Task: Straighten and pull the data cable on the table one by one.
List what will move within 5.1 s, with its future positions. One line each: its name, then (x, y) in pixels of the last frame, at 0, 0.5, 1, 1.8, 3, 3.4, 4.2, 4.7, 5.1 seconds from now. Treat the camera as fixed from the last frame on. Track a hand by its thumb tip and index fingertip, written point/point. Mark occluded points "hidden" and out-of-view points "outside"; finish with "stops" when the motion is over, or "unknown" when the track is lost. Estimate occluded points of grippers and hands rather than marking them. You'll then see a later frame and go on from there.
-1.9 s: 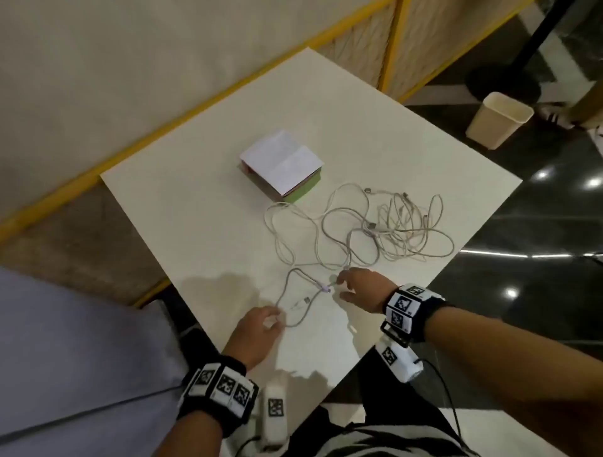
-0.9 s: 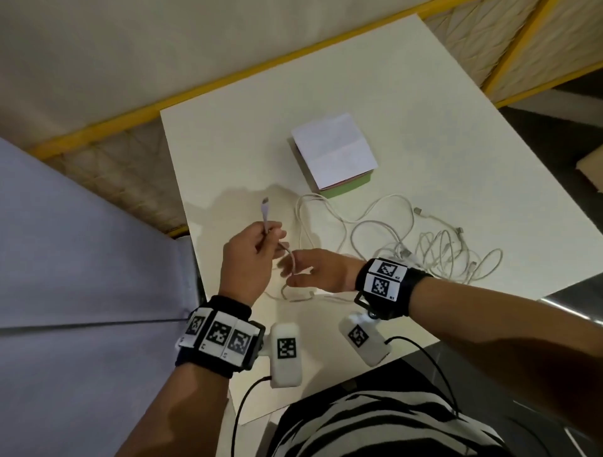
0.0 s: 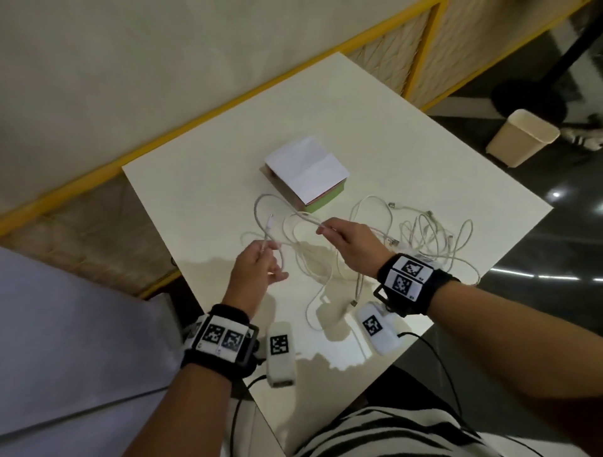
bunch of white data cables: (358, 219) (367, 228) (354, 224) (382, 246) (368, 244) (357, 240) (346, 242) (345, 239) (358, 232)
left hand: (267, 249)/(280, 249) (267, 212)/(281, 223) (176, 219)/(194, 226) (255, 268)/(253, 254) (288, 245)/(288, 243) (306, 245)/(311, 241) (255, 224)/(266, 229) (303, 232)/(297, 241) (316, 233)/(323, 254)
right hand: (325, 227)/(320, 235) (322, 247)/(323, 244) (411, 189)/(418, 195) (457, 222)/(461, 219) (391, 259)/(398, 262) (379, 240)/(382, 247) (365, 254)/(368, 252) (357, 223)/(363, 234) (322, 250)/(329, 255)

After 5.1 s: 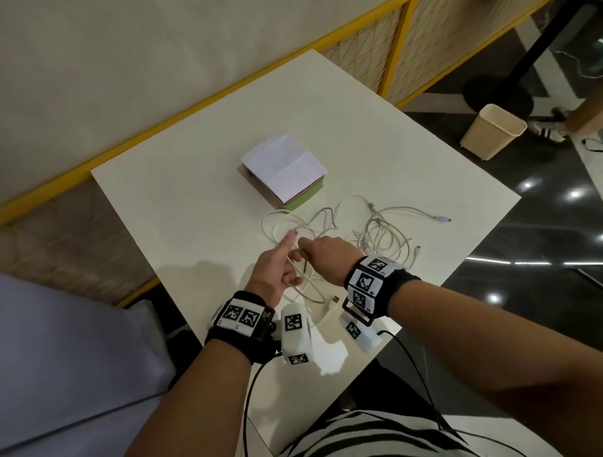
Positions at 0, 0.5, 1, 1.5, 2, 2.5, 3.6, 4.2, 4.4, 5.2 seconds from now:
bunch of white data cables: (334, 229) (316, 244) (339, 228) (308, 241) (316, 247) (316, 244) (332, 220) (326, 227) (294, 248) (299, 248)
left hand: (293, 231)/(301, 252) (213, 250)/(223, 258) (292, 234)/(297, 257) (221, 234)/(221, 252) (174, 243)/(182, 263) (174, 258)/(183, 274) (251, 249)/(253, 259) (242, 228)/(255, 236) (214, 217)/(228, 221) (267, 234)/(258, 228)
right hand: (300, 249)/(307, 252) (364, 243)/(374, 251) (299, 249)/(300, 249) (372, 232)/(379, 238) (440, 241)/(448, 245) (404, 248)/(403, 231) (259, 227)/(262, 231) (263, 240)/(260, 209) (277, 247)/(295, 250) (289, 244)/(292, 246)

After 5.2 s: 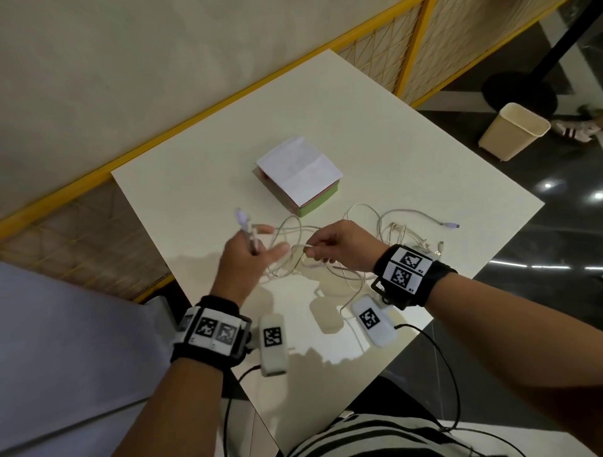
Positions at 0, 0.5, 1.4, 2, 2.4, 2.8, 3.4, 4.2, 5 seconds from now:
bunch of white data cables: (316, 254) (322, 243) (305, 243) (297, 232) (305, 243) (298, 236) (314, 231) (335, 230) (341, 231)
left hand: (284, 241)/(275, 234) (270, 231)/(278, 247) (207, 227)/(220, 238) (263, 260)/(263, 241) (284, 236)/(293, 249) (209, 221)/(224, 228) (202, 228)/(214, 233) (226, 244)/(240, 246) (254, 247)/(265, 253)
right hand: (305, 250)/(308, 253) (319, 261)/(312, 261) (308, 260)/(315, 240) (299, 217)/(296, 229) (292, 256)/(302, 259) (339, 247)/(356, 247) (381, 167)/(387, 179) (402, 169)/(401, 152) (400, 239)/(406, 247)

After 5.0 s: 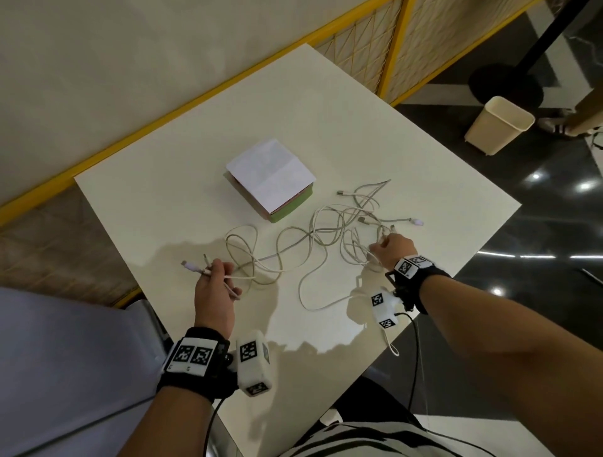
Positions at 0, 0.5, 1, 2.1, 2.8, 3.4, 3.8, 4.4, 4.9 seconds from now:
bunch of white data cables: (311, 239) (307, 242) (316, 247) (316, 248) (314, 247) (314, 247) (318, 245) (305, 249) (295, 244)
left hand: (217, 260)/(228, 266) (235, 266)/(246, 273) (243, 265)/(264, 276) (249, 276)/(267, 281) (259, 276)/(272, 291) (255, 267)/(273, 269) (244, 268)/(261, 280) (193, 252)/(207, 267) (179, 243)/(186, 259)
right hand: (374, 245)/(380, 254) (363, 228)/(366, 231) (261, 272)/(264, 272) (257, 272)/(268, 281) (258, 263)/(265, 273) (256, 272)/(255, 280) (280, 271)/(278, 249) (405, 220)/(391, 205) (440, 176)/(438, 179)

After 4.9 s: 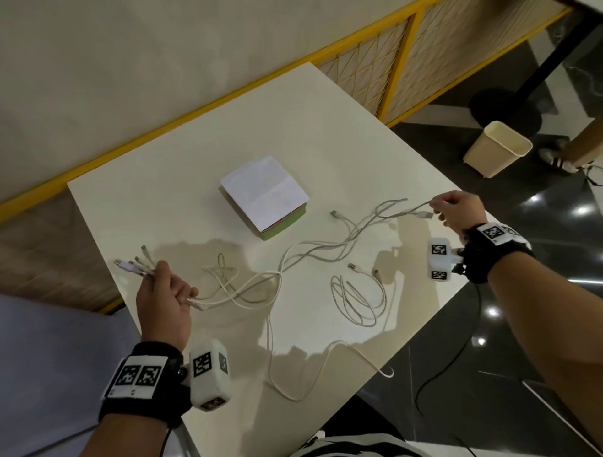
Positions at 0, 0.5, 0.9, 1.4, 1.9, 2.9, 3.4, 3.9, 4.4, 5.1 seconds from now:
bunch of white data cables: (283, 267) (273, 270) (278, 271) (268, 275) (279, 265) (256, 277) (262, 273) (232, 301) (248, 283) (248, 284)
left hand: (163, 261)/(168, 279) (129, 269)/(129, 287) (148, 268)/(145, 284) (203, 276)/(196, 298) (220, 275)/(237, 289) (122, 266)/(136, 282) (168, 275)/(178, 276) (98, 270)/(104, 275) (77, 280)/(82, 286) (69, 285)/(71, 291)
right hand: (433, 203)/(431, 206) (411, 246)/(415, 236) (376, 274)/(387, 278) (341, 232)/(340, 236) (224, 283)/(214, 258) (342, 264)/(344, 243) (209, 315)/(201, 281) (233, 324)/(244, 309) (297, 273)/(279, 235) (339, 250)/(344, 251)

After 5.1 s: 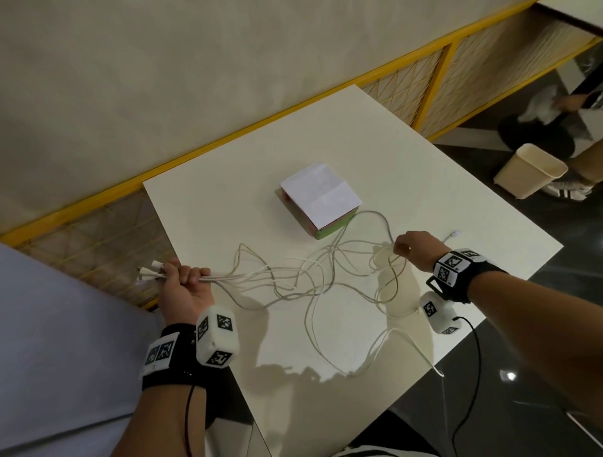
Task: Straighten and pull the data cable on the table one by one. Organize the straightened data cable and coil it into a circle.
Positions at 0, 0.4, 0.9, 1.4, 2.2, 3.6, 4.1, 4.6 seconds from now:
bunch of white data cables: (316, 272) (309, 267) (338, 251) (331, 266) (324, 265) (331, 269) (330, 248) (329, 243)
left hand: (169, 260)/(176, 263) (167, 266)/(172, 271) (210, 261)/(218, 262) (230, 270)/(236, 272) (227, 267)/(227, 274) (274, 252)/(275, 260) (235, 246)/(232, 251) (294, 242)/(310, 263)
right hand: (395, 249)/(397, 251) (430, 221)/(432, 212) (254, 304)/(244, 252) (258, 302)/(266, 303) (337, 258)/(355, 270) (329, 272)/(343, 281) (389, 238)/(403, 251) (399, 223)/(412, 239)

